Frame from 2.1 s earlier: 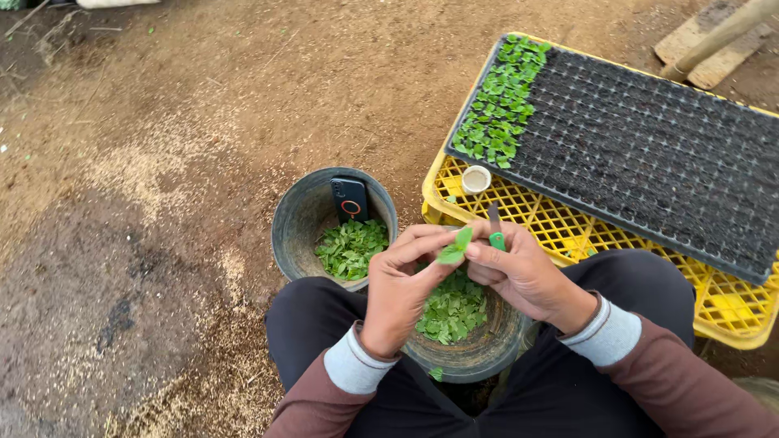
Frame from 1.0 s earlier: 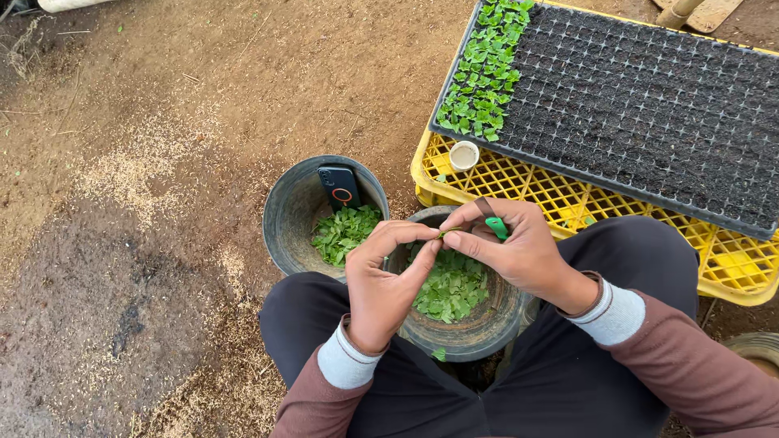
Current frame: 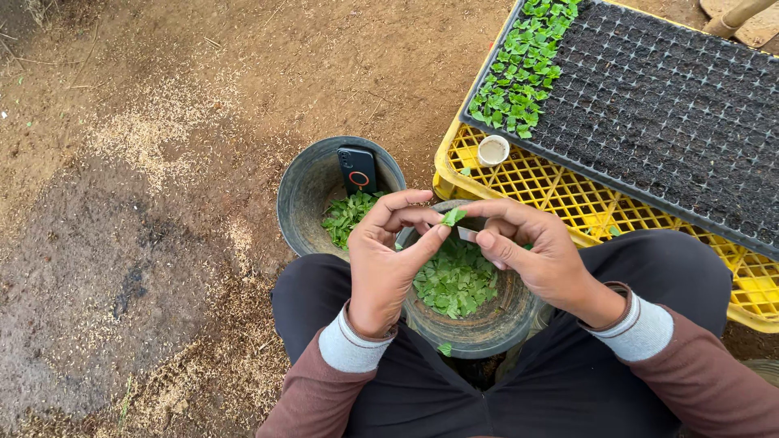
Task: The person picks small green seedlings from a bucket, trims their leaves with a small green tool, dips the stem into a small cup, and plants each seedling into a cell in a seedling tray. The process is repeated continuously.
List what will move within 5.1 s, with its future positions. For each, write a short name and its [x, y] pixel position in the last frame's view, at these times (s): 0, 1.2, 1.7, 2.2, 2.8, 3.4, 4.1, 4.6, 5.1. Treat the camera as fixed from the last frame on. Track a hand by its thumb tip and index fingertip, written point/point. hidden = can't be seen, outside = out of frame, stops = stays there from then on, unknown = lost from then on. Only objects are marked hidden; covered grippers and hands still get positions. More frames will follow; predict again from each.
small green-handled knife: [489, 240] [525, 240] [514, 242] [522, 142] [493, 153] [599, 52] [576, 52] [574, 55] [575, 171]
small green seedling: [453, 217] [449, 223] [468, 240] [489, 151] [525, 106] [558, 66] [556, 64] [555, 66] hidden
left hand: [446, 233]/[430, 195] [441, 230]/[415, 180] [461, 244]/[445, 187] [425, 223]/[404, 169] [409, 225]/[395, 175] [407, 231]/[394, 185] [408, 236]/[399, 191] [406, 231]/[396, 187] [308, 183]/[307, 175]
right hand: [483, 238]/[464, 214] [484, 246]/[478, 217] [478, 251]/[473, 227] [497, 153]/[496, 142] [493, 160]/[489, 157] [569, 62]/[572, 61] [560, 55]/[565, 57] [559, 57]/[560, 57] [549, 179]/[550, 180]

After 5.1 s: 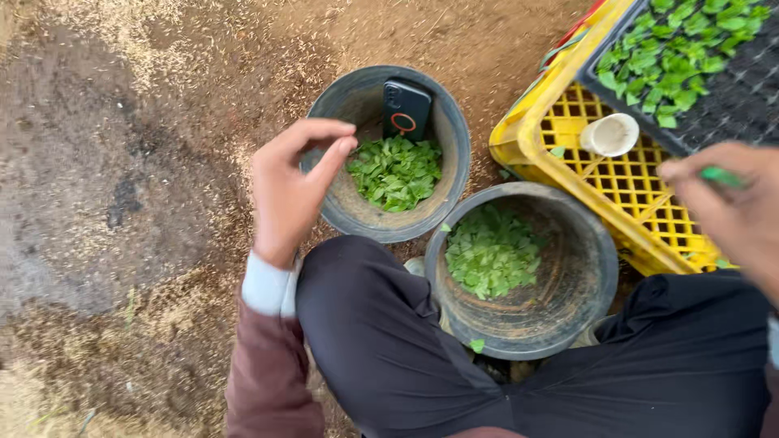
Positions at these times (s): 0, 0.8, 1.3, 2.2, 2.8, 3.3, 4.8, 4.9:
small green-handled knife: [718, 176] [626, 217] [626, 214] [623, 214] [559, 252] [599, 232] [604, 298] [601, 295]
small green seedling: hidden hidden [388, 164] [361, 145] [405, 178] [504, 247] [551, 297] [553, 296]
left hand: [343, 150]/[342, 139] [360, 175]/[357, 171] [379, 170]/[377, 169] [343, 151]/[339, 153] [394, 177]/[388, 156] [488, 247]/[491, 217] [532, 306]/[543, 288] [529, 308]/[552, 287]
right hand: [675, 180]/[669, 177] [602, 220]/[613, 215] [605, 216]/[613, 211] [593, 221]/[594, 206] [517, 258]/[514, 233] [544, 246]/[530, 229] [540, 306]/[543, 284] [542, 307]/[544, 288]

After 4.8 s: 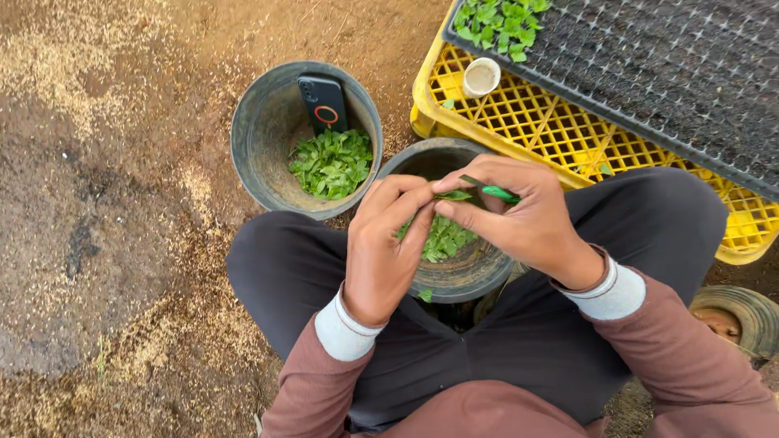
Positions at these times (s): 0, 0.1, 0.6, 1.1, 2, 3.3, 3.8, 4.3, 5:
small green-handled knife: [493, 191] [490, 189] [492, 178] [490, 176] hidden [516, 136] [501, 55] [490, 61] outside
small green seedling: [448, 197] [449, 195] [438, 195] [435, 182] [442, 208] [465, 145] hidden hidden outside
left hand: [433, 206]/[435, 185] [430, 208]/[440, 181] [436, 208]/[433, 191] [421, 204]/[415, 183] [423, 215]/[403, 159] [418, 210]/[387, 151] [391, 196]/[356, 136] [378, 196]/[346, 141] [384, 212]/[356, 159]
right hand: [445, 210]/[442, 189] [446, 210]/[444, 193] [448, 194]/[450, 188] [480, 181]/[466, 164] [458, 210]/[437, 200] [476, 152]/[469, 137] [496, 66]/[492, 59] [495, 66]/[488, 65] outside

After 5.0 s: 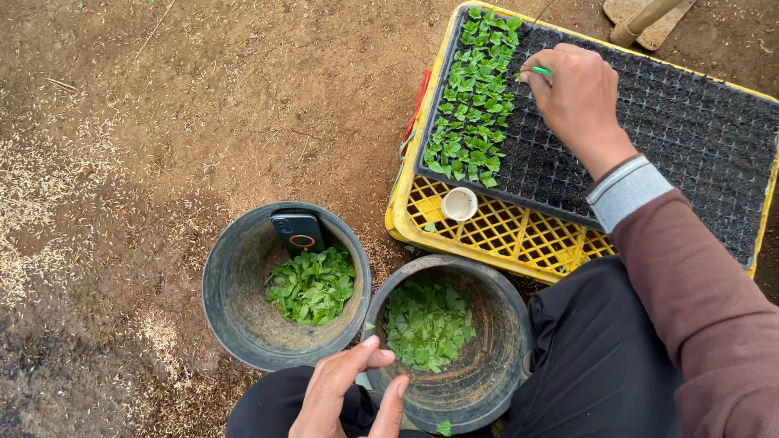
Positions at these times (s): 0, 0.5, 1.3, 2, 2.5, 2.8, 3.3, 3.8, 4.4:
small green-handled knife: [538, 71] [525, 79] [452, 333] [485, 347] [527, 365] [516, 369] [528, 384] [546, 386] [540, 381]
small green seedling: hidden hidden hidden hidden [493, 389] [491, 408] [483, 411] [487, 417] [492, 409]
left hand: [399, 381]/[365, 338] [395, 375]/[365, 332] [387, 389]/[363, 367] [403, 416]/[384, 395] [414, 419]/[417, 410] outside/[488, 421] [473, 426]/[466, 415] [476, 424]/[478, 409] [483, 435]/[488, 424]
right hand: [526, 74]/[530, 74] [518, 79]/[519, 80] [463, 343]/[450, 335] [446, 357]/[443, 343] [515, 405]/[517, 393] [507, 399]/[504, 386] [510, 430]/[492, 408] [504, 425]/[493, 408] [493, 412]/[481, 395]

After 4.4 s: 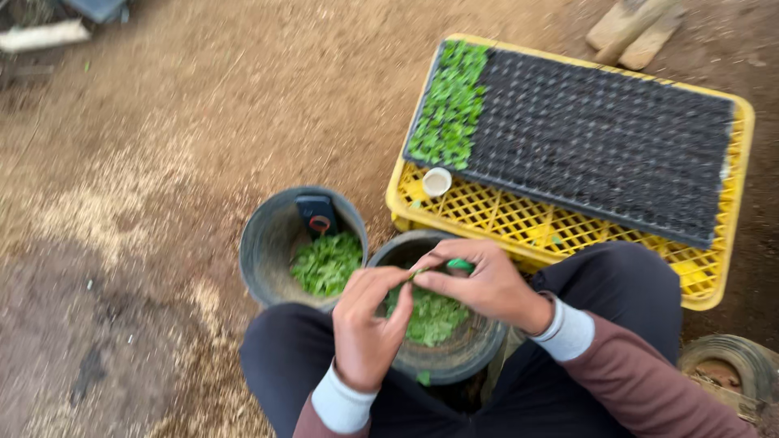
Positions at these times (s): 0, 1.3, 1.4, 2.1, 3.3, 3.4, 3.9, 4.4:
small green-handled knife: [455, 264] [431, 280] [432, 281] [444, 276] [446, 277] stops
small green seedling: [416, 275] [389, 260] [396, 265] [409, 281] [402, 273] [412, 279] [416, 281] [410, 285]
left hand: [407, 289]/[405, 273] [384, 276]/[378, 262] [386, 282]/[374, 255] [403, 287]/[384, 249] [392, 284]/[368, 246] [402, 288]/[377, 247] [404, 290]/[382, 249] [404, 293]/[383, 252]
right hand: [419, 281]/[414, 274] [419, 283]/[398, 258] [416, 284]/[395, 258] [422, 282]/[403, 275] [415, 304]/[404, 260] [410, 308]/[399, 265] [413, 297]/[409, 276] [417, 292]/[411, 281]

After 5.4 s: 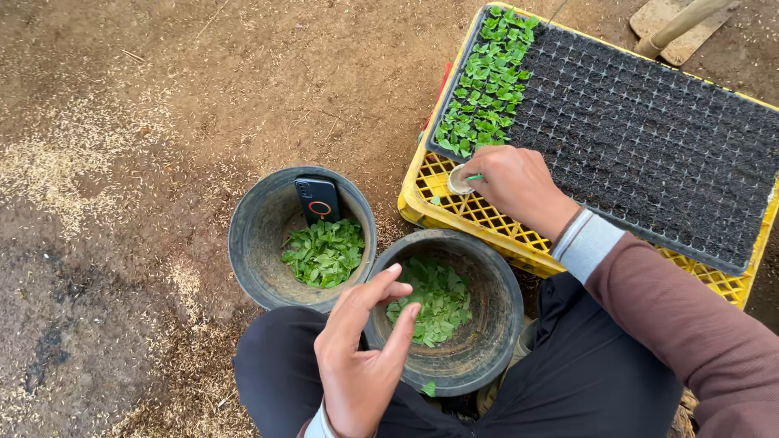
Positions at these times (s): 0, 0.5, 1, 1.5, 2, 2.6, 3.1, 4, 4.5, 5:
small green-handled knife: [472, 178] [461, 185] [492, 160] [471, 184] [517, 146] [575, 58] [560, 64] [652, 70] [708, 91] [489, 145]
small green seedling: hidden hidden [471, 171] [479, 168] [488, 165] [548, 69] [543, 78] hidden hidden hidden
left hand: [413, 310]/[391, 266] [396, 312]/[376, 269] [388, 314]/[369, 273] [387, 314]/[371, 282] [390, 317]/[377, 284] [403, 332]/[393, 300] [402, 334]/[391, 302] [414, 307]/[407, 272] outside [424, 214]/[415, 197]
right hand: [472, 183]/[462, 181] [468, 186]/[465, 189] [476, 174]/[472, 168] [476, 189]/[469, 185] [493, 162]/[492, 154] [555, 62]/[561, 58] [550, 66]/[551, 61] [616, 79]/[639, 82] [669, 131]/[705, 81] [482, 159]/[484, 150]

